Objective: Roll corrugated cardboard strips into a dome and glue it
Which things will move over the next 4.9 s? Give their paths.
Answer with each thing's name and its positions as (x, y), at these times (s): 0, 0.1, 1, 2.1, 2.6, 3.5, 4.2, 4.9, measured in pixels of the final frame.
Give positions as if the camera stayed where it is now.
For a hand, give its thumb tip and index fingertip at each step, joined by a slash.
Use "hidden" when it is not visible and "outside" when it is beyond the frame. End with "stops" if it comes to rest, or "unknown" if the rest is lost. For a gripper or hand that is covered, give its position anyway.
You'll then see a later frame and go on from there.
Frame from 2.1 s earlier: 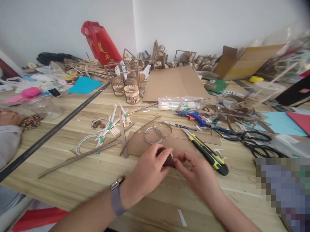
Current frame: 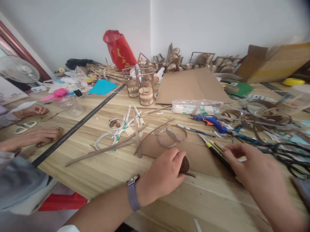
rolled corrugated cardboard coil: (184, 165) (183, 166) (181, 159) (187, 165) (189, 168) (155, 138) (193, 186) (192, 200)
long corrugated cardboard strip: (151, 132) (151, 132) (151, 132) (151, 132) (151, 132) (158, 126) (255, 166) (229, 167)
left hand: (182, 173)/(186, 155) (182, 174)/(186, 155) (182, 169)/(186, 149) (184, 171)/(194, 154) (200, 184)/(198, 159) (160, 139)/(158, 132) (206, 213)/(208, 183) outside/(204, 193)
right hand: (224, 151)/(226, 152) (234, 149)/(238, 149) (198, 169)/(198, 167) (193, 167)/(203, 176) (194, 172)/(201, 170) (195, 163)/(197, 173) (203, 161)/(192, 165) (227, 144)/(225, 163)

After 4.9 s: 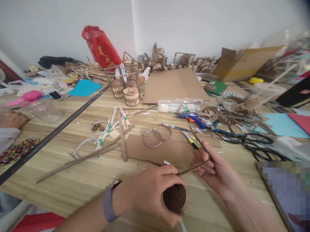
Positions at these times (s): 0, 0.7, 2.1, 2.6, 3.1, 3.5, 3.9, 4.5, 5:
rolled corrugated cardboard coil: (174, 197) (172, 193) hidden (167, 212) (163, 208) (160, 206) (158, 220) (163, 178) (166, 174)
long corrugated cardboard strip: (206, 161) (209, 167) (186, 163) (185, 170) (194, 165) (192, 168) (187, 175) (218, 155) (217, 163)
right hand: (203, 140)/(203, 157) (233, 141)/(250, 161) (187, 147)/(193, 169) (183, 171)/(172, 169) (187, 170)/(175, 167) (187, 173)/(176, 169) (182, 175)/(173, 175) (186, 170)/(178, 164) (181, 179)/(174, 174)

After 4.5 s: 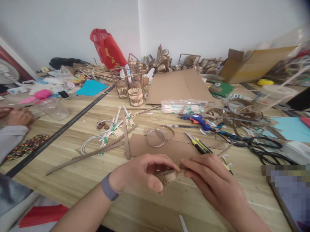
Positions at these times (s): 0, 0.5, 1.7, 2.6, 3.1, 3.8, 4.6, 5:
rolled corrugated cardboard coil: (166, 176) (168, 172) (167, 173) (169, 178) (171, 166) (160, 153) (169, 164) (172, 170)
long corrugated cardboard strip: (220, 155) (219, 163) (217, 172) (213, 164) (209, 158) (203, 141) (191, 131) (187, 132)
left hand: (167, 197)/(183, 174) (174, 180)/(187, 168) (179, 183)/(182, 172) (175, 188)/(173, 165) (183, 184)/(174, 154) (165, 163)/(160, 143) (171, 173)/(172, 151) (175, 183)/(178, 157)
right hand: (188, 170)/(180, 164) (183, 177)/(176, 172) (180, 182)/(171, 173) (184, 179)/(175, 172) (188, 171)/(178, 168) (183, 165)/(180, 167) (177, 159)/(186, 175) (177, 161)/(188, 176)

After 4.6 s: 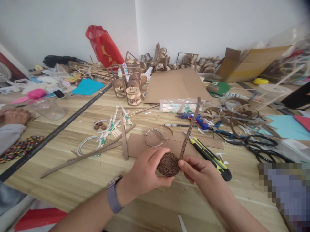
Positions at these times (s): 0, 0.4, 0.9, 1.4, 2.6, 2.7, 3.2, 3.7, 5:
rolled corrugated cardboard coil: (168, 164) (171, 170) (169, 163) (174, 174) (171, 179) (173, 162) (169, 157) (168, 163) (170, 163)
long corrugated cardboard strip: (190, 130) (185, 132) (190, 133) (186, 135) (180, 141) (192, 135) (205, 140) (184, 148) (191, 162)
left hand: (170, 173)/(171, 151) (174, 184)/(177, 157) (177, 181)/(172, 148) (178, 193)/(179, 161) (171, 202)/(177, 162) (171, 175)/(171, 148) (167, 158)/(166, 160) (165, 162)/(166, 161) (180, 179)/(176, 152)
right hand: (176, 159)/(185, 175) (176, 162)/(187, 176) (177, 157)/(184, 173) (181, 161)/(193, 177) (178, 168)/(184, 181) (179, 159)/(185, 173) (178, 157)/(177, 163) (175, 162)/(181, 173) (169, 174)/(178, 177)

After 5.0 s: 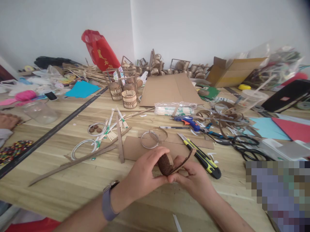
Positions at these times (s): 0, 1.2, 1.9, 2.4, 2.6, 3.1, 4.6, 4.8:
rolled corrugated cardboard coil: (165, 164) (154, 172) (165, 198) (163, 184) (163, 183) (162, 181) (161, 177) (164, 179)
long corrugated cardboard strip: (184, 162) (180, 178) (198, 218) (189, 201) (186, 200) (192, 198) (191, 189) (194, 193)
thin white tape roll: (150, 140) (159, 151) (173, 165) (166, 148) (165, 148) (164, 147) (159, 147) (160, 149)
left hand: (175, 179)/(170, 153) (158, 195)/(163, 168) outside/(179, 193) (167, 220)/(177, 171) (167, 217)/(176, 170) (166, 208)/(172, 168) (168, 201)/(168, 165) (168, 203)/(168, 168)
right hand: (163, 175)/(173, 177) (169, 159)/(165, 152) (179, 157)/(172, 151) (162, 155)/(158, 153) (162, 148)/(158, 151) (199, 138)/(193, 132) (185, 152)/(183, 149) (180, 156)/(172, 151)

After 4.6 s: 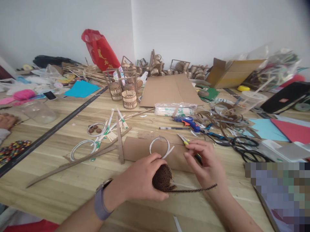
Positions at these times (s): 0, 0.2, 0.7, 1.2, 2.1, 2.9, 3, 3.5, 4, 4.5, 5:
rolled corrugated cardboard coil: (162, 178) (164, 181) (166, 182) (169, 185) (163, 164) (165, 161) (166, 162) (166, 164) (166, 167) (169, 167) (169, 168)
long corrugated cardboard strip: (192, 191) (196, 195) (197, 196) (208, 206) (193, 203) (202, 198) (203, 198) (204, 199) (202, 198) (201, 195) (201, 195)
thin white tape roll: (160, 148) (161, 150) (162, 152) (165, 153) (163, 147) stops
small white tape backing scrap: hidden hidden hidden hidden hidden hidden hidden hidden (191, 160) (183, 171) (181, 169)
left hand: (169, 203)/(168, 166) (169, 205)/(169, 170) (169, 205)/(168, 172) (177, 213)/(177, 174) (165, 178)/(167, 153) (166, 175)/(175, 168) (167, 176)/(176, 171) (169, 182)/(176, 172) (176, 191)/(175, 175) stops
right hand: (186, 153)/(184, 150) (182, 158)/(173, 153) (176, 157)/(171, 157) (178, 155)/(175, 157) (177, 187)/(178, 147) (176, 169)/(179, 142) (176, 169)/(177, 142) (177, 172)/(178, 144) (193, 161)/(190, 159) (185, 171)/(183, 172) (179, 173)/(181, 173)

